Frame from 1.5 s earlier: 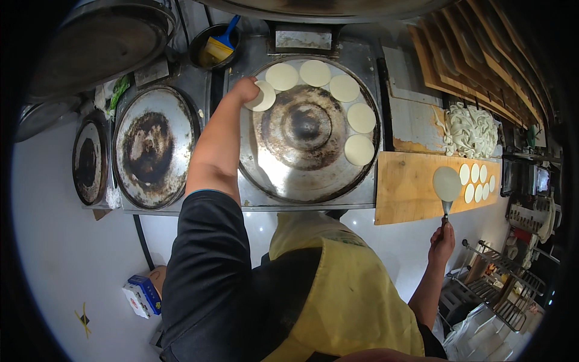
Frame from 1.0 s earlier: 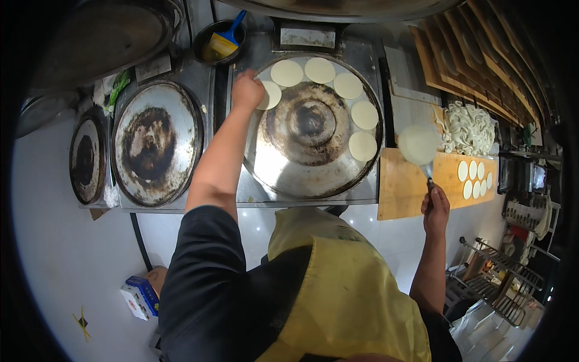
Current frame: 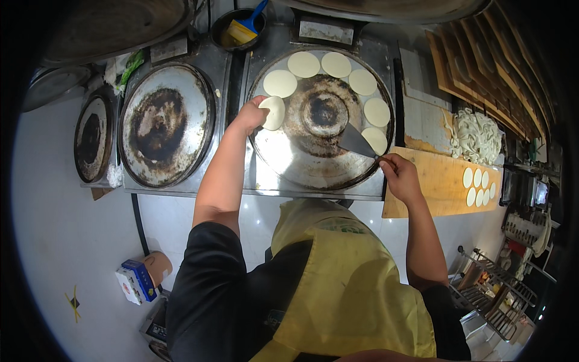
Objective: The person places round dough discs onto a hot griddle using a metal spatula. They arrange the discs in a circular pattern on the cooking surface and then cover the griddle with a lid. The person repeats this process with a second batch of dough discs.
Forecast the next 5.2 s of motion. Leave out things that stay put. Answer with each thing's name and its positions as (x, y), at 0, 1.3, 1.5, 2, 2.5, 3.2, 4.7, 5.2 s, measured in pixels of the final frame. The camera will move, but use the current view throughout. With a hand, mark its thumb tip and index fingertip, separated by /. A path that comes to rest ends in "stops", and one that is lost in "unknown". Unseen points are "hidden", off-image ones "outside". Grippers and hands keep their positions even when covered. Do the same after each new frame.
metal spatula: (362, 146) (469, 194) (468, 209) (459, 218) (470, 207) (458, 185) (374, 182) (455, 194)
round dough disc: (468, 177) (477, 180) (473, 198) (449, 206) (363, 175) (275, 141) (277, 145) (277, 145)
round dough disc: (471, 196) (471, 196) (471, 196) (471, 196) (476, 193) (457, 160) (311, 169) (309, 172)
left hand: (269, 111)/(272, 104) (442, 193)/(441, 191) (465, 185)/(465, 188) (447, 196)/(444, 195) (356, 169)/(354, 160) (273, 137)/(272, 130) (307, 164)/(304, 159) (317, 166)/(310, 154)
right hand: (383, 164)/(384, 161) (467, 203)/(464, 203) (472, 220)/(468, 219) (457, 228)/(454, 230) (469, 216)/(466, 213) (462, 202)/(455, 196) (400, 198)/(398, 194) (452, 209)/(449, 208)

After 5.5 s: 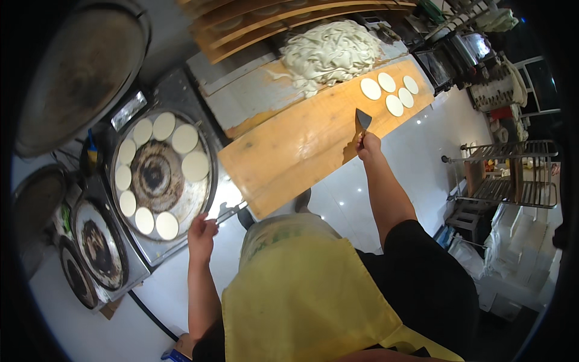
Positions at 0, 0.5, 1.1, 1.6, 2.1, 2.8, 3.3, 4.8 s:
metal spatula: (363, 123) (372, 105) (287, 159) (273, 171) (380, 138) (399, 123) (407, 126) (315, 134)
round dough disc: (371, 89) (359, 87) (238, 189) (194, 199) (190, 205) stops
round dough disc: (394, 105) (394, 105) (394, 105) (394, 105) (394, 105) (382, 105) (365, 120) (174, 180)
round dough disc: (406, 98) (406, 98) (406, 98) (406, 98) (406, 98) (406, 98) (406, 98) (293, 107)
left hand: (211, 222)/(208, 215) (275, 168)/(276, 164) (229, 186)/(236, 177) (185, 202)/(186, 200) (200, 206)/(201, 201) (351, 99)/(357, 106) (358, 109)/(362, 111) (173, 172)/(172, 167)
right hand: (363, 130)/(362, 132) (384, 119)/(377, 121) (320, 159)/(320, 159) (305, 172)/(306, 174) (378, 149)/(375, 151) (413, 133)/(407, 133) (413, 139)/(409, 141) (329, 152)/(321, 147)

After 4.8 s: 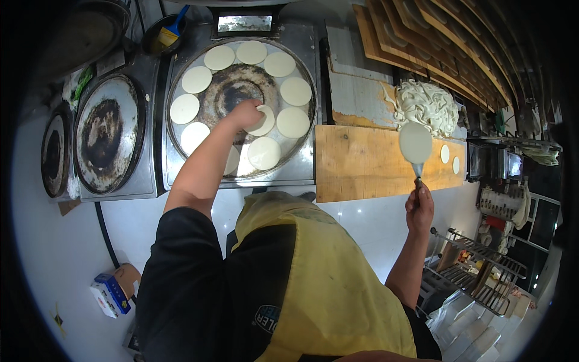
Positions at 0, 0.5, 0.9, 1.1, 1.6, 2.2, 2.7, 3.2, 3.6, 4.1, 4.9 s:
metal spatula: (418, 170) (325, 134) (341, 145) (351, 163) (419, 181) (446, 163) (453, 183) (451, 174) (457, 176) (446, 177) (406, 156)
round dough disc: (415, 142) (298, 122) (263, 92) (264, 88) (256, 86) stops
round dough disc: (445, 154) (445, 154) (445, 154) (445, 154) (445, 154) (449, 152) (446, 170) (412, 170) (392, 166) (389, 166) (227, 121)
round dough disc: (456, 165) (456, 165) (456, 165) (456, 165) (456, 165) (456, 165) (456, 165) (457, 166) (463, 164) (451, 159) (399, 125)
left hand: (262, 112)/(262, 106) (291, 114)/(299, 110) (261, 91)/(263, 81) (262, 83)/(264, 77) (286, 104)/(285, 104) (399, 157)/(397, 156) (445, 161)/(443, 164) (408, 161)/(407, 164) (396, 163)/(390, 156) (391, 164)/(388, 157) (224, 119)/(229, 112)
right hand: (422, 188)/(415, 180) (341, 146)/(342, 142) (360, 165)/(361, 162) (369, 184)/(368, 182) (416, 193)/(412, 192) (445, 170)/(442, 169) (458, 195)/(454, 192) (450, 178)/(448, 178) (456, 184)/(454, 184) (447, 190)/(443, 183) (414, 178)/(405, 167)

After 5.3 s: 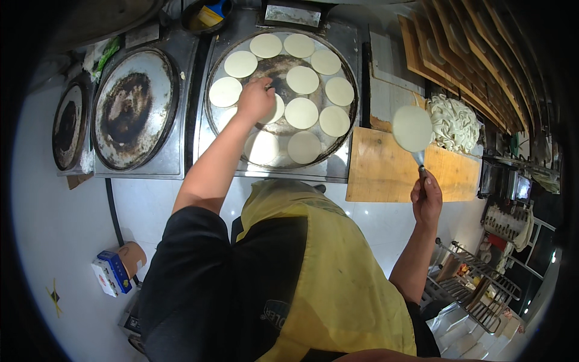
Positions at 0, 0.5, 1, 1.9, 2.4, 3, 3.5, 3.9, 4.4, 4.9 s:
metal spatula: (420, 159) (338, 140) (337, 143) (353, 152) (276, 58) (273, 46) (366, 136) (384, 224) (399, 230) (385, 244)
round dough disc: (412, 128) (309, 128) (274, 96) (267, 75) stops
left hand: (274, 91)/(271, 84) (301, 118)/(309, 112) (265, 90)/(271, 85) (239, 72)/(238, 68) (243, 159)/(245, 158) (206, 190)/(207, 188) unknown
right hand: (429, 180)/(421, 169) (356, 148)/(353, 149) (366, 161)/(362, 161) (379, 175)/(373, 174) (293, 75)/(293, 73) (291, 63)/(291, 60) (385, 174)/(378, 165) (384, 252)/(380, 243) (387, 258)/(387, 249) (371, 263)/(369, 259)

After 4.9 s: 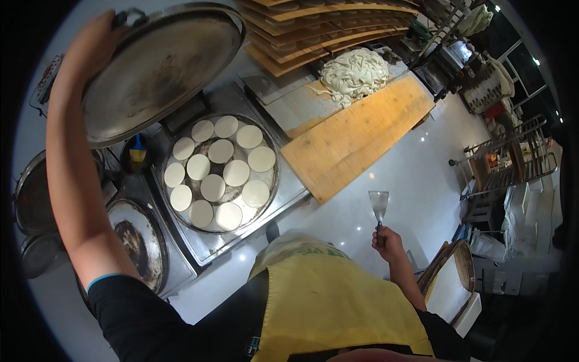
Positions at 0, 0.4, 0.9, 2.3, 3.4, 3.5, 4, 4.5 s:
metal spatula: (379, 207) (388, 194) (419, 200) (465, 175) (468, 74) (454, 89) (397, 114) (407, 136)
round metal griddle lid: (163, 72) (209, 160) (235, 181) stops
long wooden board: hidden hidden hidden outside (353, 59) (328, 83) (300, 130) (282, 112)
round dough disc: hidden hidden hidden hidden (419, 252) (322, 255) (228, 230) (210, 205)
round dough disc: hidden hidden hidden hidden (341, 56) (269, 124) (221, 186) (206, 171)
left hand: (123, 27)/(115, 22) (245, 239)/(234, 229) (284, 242)/(270, 231) outside (481, 150)/(475, 122) (437, 165)/(430, 143) (312, 187)/(304, 176) (329, 182)/(333, 184)
right hand: (381, 231)/(378, 230) (388, 217)/(386, 216) (409, 220)/(410, 220) (454, 172)/(450, 177) (478, 64)/(472, 59) (461, 76)/(454, 71) (398, 97)/(396, 101) (400, 148)/(395, 152)

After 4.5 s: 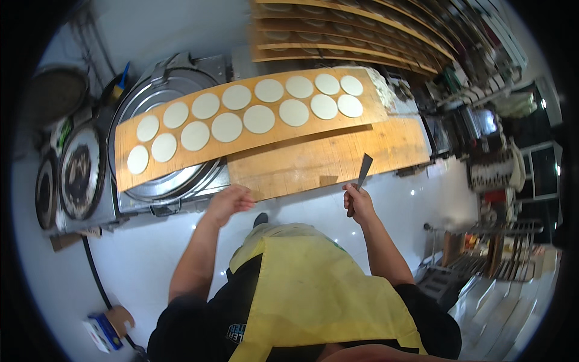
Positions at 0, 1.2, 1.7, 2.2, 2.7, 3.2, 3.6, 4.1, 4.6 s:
metal spatula: (363, 174) (374, 196) (420, 196) (419, 219) (359, 288) (316, 298) (281, 257) (171, 191) (134, 173)
round dough disc: (138, 159) (138, 159) (138, 159) (138, 159) (138, 159) (138, 159) (138, 159) (138, 159) (119, 164)
left hand: (243, 187)/(248, 191) (376, 197)/(378, 209) (423, 195)/(422, 204) (422, 205)/(420, 212) (359, 279)/(366, 275) (327, 290)/(333, 278) (299, 283)/(286, 273) (251, 326)/(249, 328) (101, 217)/(110, 209)
right hand: (347, 184)/(342, 185) (454, 263)/(440, 270) (422, 272)/(417, 272) (417, 236)/(413, 239) (411, 216)/(405, 213) (365, 243)/(363, 240) (305, 258)/(305, 264) (188, 197)/(188, 203) (142, 178)/(143, 183)

